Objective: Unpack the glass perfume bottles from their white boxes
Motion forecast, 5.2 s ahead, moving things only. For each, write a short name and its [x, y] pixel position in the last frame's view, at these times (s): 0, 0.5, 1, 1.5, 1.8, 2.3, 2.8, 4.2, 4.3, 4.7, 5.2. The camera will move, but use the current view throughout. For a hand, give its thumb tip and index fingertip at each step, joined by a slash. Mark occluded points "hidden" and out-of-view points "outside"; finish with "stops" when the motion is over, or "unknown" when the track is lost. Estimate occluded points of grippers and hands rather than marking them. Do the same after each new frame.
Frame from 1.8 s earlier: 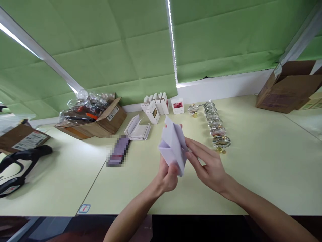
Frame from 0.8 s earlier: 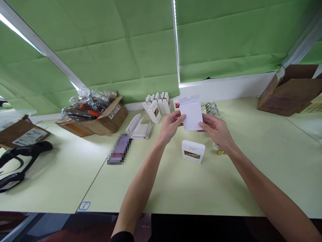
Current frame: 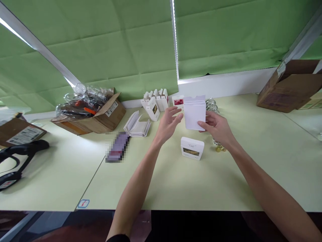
white folded paper insert: [195, 113] [199, 114] [196, 120] [198, 121] [201, 124] [197, 129] [196, 130] [188, 133] [189, 133] [189, 132] [186, 135]
white perfume box with gold picture: [192, 149] [192, 144] [196, 143] [196, 144] [196, 143] [196, 143] [196, 143] [189, 141] [190, 141] [190, 139] [187, 139]
left hand: [182, 115]/[179, 109] [190, 147]/[193, 140] [193, 148]/[193, 142] [192, 147]/[187, 141] [192, 146]/[185, 138] [192, 146]/[187, 136] [191, 143]/[185, 130] [193, 147]/[189, 139] [194, 148]/[191, 139] [191, 146]/[188, 138] [190, 149]/[188, 135]
right hand: [197, 122]/[199, 114] [200, 123]/[202, 116] [197, 131]/[196, 121] [202, 133]/[199, 125] [205, 135]/[202, 127] [203, 140]/[196, 131] [200, 137]/[195, 130] [189, 145]/[184, 143] [187, 148]/[185, 144] [188, 145]/[191, 144] [190, 147]/[191, 146]

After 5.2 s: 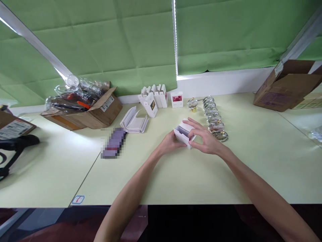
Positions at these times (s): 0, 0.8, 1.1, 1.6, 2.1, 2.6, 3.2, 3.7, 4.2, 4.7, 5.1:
white perfume box with gold picture: [185, 136] [165, 117] stops
glass perfume bottle: [192, 103] [192, 103] [192, 103] [188, 103] [179, 121] [179, 134] stops
small gold bottle collar: [193, 110] [193, 110] [193, 110] [193, 110] [193, 110] [193, 110] [187, 108] [183, 107] [182, 116] [182, 128] [181, 128]
left hand: [188, 145]/[186, 132] [166, 124]/[153, 115] [182, 138]/[179, 141] [183, 143]/[181, 144] [180, 136]/[175, 126] [180, 138]/[180, 132] stops
right hand: [188, 143]/[189, 143] [198, 104]/[198, 100] [195, 104]/[196, 97] [194, 106]/[193, 101] [186, 124]/[186, 118] [189, 135]/[185, 131] [185, 113]/[186, 109] [183, 111]/[183, 108] unknown

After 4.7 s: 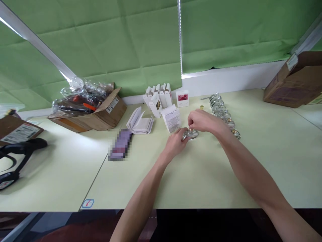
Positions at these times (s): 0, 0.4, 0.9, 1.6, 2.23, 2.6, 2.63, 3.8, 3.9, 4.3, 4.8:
gold perfume cap: [202, 108] [202, 108] [202, 108] [202, 108] hidden hidden hidden [189, 129] stops
left hand: [188, 138]/[188, 130] [188, 138]/[188, 131] [188, 138]/[189, 131] [188, 137]/[189, 131] [188, 137]/[189, 131] [188, 138]/[189, 131] [188, 138]/[189, 131] [188, 138]/[188, 134] [188, 138]/[189, 133] [177, 124]/[172, 125] [173, 122]/[168, 114]
right hand: [196, 127]/[195, 131] [195, 127]/[195, 131] [192, 129]/[193, 133] [186, 126]/[194, 132] [199, 108]/[199, 104] [196, 112]/[197, 108] [196, 111]/[197, 107] [188, 129]/[192, 133] [187, 131]/[192, 132] [190, 138]/[190, 129] [190, 137]/[192, 135]

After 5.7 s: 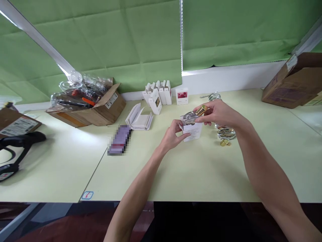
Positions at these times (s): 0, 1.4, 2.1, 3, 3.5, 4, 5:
glass perfume bottle: [191, 118] [190, 123] [189, 125] hidden hidden hidden hidden
gold perfume cap: [202, 110] [200, 118] hidden hidden hidden hidden hidden
left hand: [191, 134]/[182, 127] [191, 135]/[184, 127] [191, 134]/[184, 127] [191, 134]/[184, 126] [191, 134]/[185, 125] [191, 134]/[187, 124] [190, 134]/[186, 121]
right hand: [193, 121]/[193, 117] [193, 126]/[193, 126] [195, 126]/[193, 127] [195, 127]/[197, 132] [195, 127]/[194, 132] unknown

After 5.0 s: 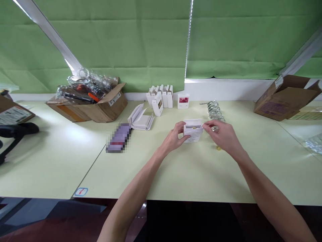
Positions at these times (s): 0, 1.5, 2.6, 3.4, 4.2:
white perfume box with gold picture: [193, 131] [195, 134] [196, 130] [191, 132] [186, 122]
left hand: [190, 136]/[187, 124] [190, 132]/[192, 129] [187, 132]/[189, 132] [187, 138]/[186, 132] [183, 129]/[181, 124]
right hand: [204, 126]/[202, 127] [200, 130]/[195, 127] [188, 138]/[191, 132] [194, 139]/[190, 132] [193, 142]/[189, 134]

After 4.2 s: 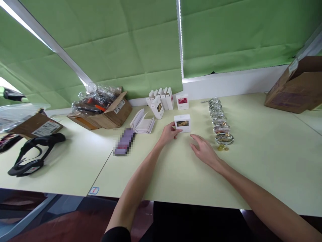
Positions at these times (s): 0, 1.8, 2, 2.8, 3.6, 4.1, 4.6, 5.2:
white perfume box with gold picture: [183, 124] [183, 100] stops
white perfume box with gold picture: [157, 108] [157, 108] [157, 108] [161, 108] [185, 132] stops
left hand: [182, 130]/[180, 126] [184, 107]/[181, 105] unknown
right hand: [192, 144]/[188, 135] [188, 149]/[184, 149] [188, 150]/[184, 149] [185, 153]/[183, 154] [185, 156]/[181, 158] [185, 157]/[181, 158] [205, 138]/[202, 139] [201, 142]/[198, 142]

